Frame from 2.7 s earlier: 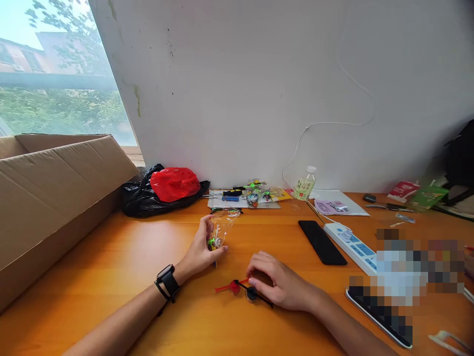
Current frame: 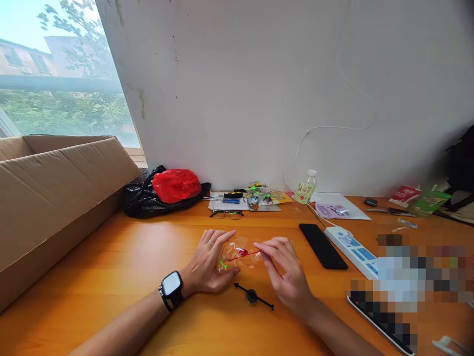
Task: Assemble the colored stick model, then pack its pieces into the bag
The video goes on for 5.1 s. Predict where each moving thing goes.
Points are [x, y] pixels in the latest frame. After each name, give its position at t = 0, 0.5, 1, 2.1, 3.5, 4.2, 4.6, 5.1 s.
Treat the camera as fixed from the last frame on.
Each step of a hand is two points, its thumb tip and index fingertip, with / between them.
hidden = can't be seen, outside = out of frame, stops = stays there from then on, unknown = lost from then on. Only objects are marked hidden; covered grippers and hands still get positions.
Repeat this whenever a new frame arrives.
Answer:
clear plastic bag with colored pieces: [237, 254] [237, 262] [236, 246] [235, 251] [243, 269] [241, 276] [236, 254] [245, 266]
red arrow stick with disc: [244, 253] [234, 262] [227, 253] [226, 259] [233, 276] [237, 280] [230, 266] [251, 263]
black arrow stick with disc: [252, 296] [252, 296] [252, 296] [256, 245] [239, 262] [236, 268] [227, 249] [238, 261]
left hand: [235, 266]/[235, 234] [236, 269]/[238, 239] [232, 256]/[228, 228] [228, 262]/[236, 237] [230, 280]/[246, 253] [233, 285]/[250, 256] [228, 248]/[232, 231] [240, 250]/[242, 253]
right hand: [266, 253]/[254, 249] [262, 260]/[250, 262] [261, 269]/[259, 268] [268, 245]/[270, 250] [253, 267]/[255, 272] [263, 267]/[250, 268] [262, 278]/[258, 257] [254, 257]/[251, 263]

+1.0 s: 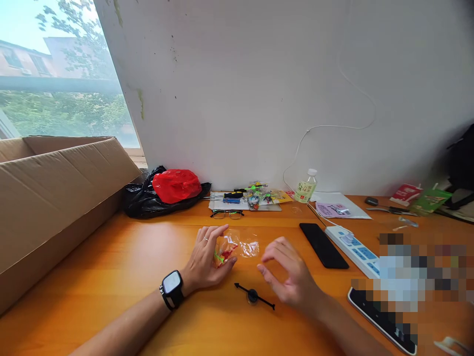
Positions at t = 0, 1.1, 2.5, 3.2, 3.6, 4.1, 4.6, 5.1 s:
clear plastic bag with colored pieces: [236, 246] [235, 250] [244, 269] [241, 276] [236, 254] [245, 265] [241, 267] [245, 277]
red arrow stick with disc: [227, 253] [226, 258] [233, 275] [237, 279] [230, 265] [251, 263] [250, 265] [253, 268]
black arrow stick with disc: [253, 295] [256, 245] [239, 262] [236, 268] [227, 249] [238, 260] [241, 260] [241, 270]
left hand: [232, 255]/[228, 228] [228, 262]/[236, 236] [230, 280]/[246, 253] [233, 284]/[250, 256] [228, 248]/[232, 231] [241, 249]/[242, 253] [239, 249]/[236, 256] [240, 247]/[235, 255]
right hand: [262, 269]/[259, 267] [268, 244]/[270, 250] [253, 267]/[255, 272] [264, 266]/[250, 268] [263, 278]/[258, 256] [254, 256]/[251, 263] [260, 251]/[261, 261] [256, 253]/[257, 266]

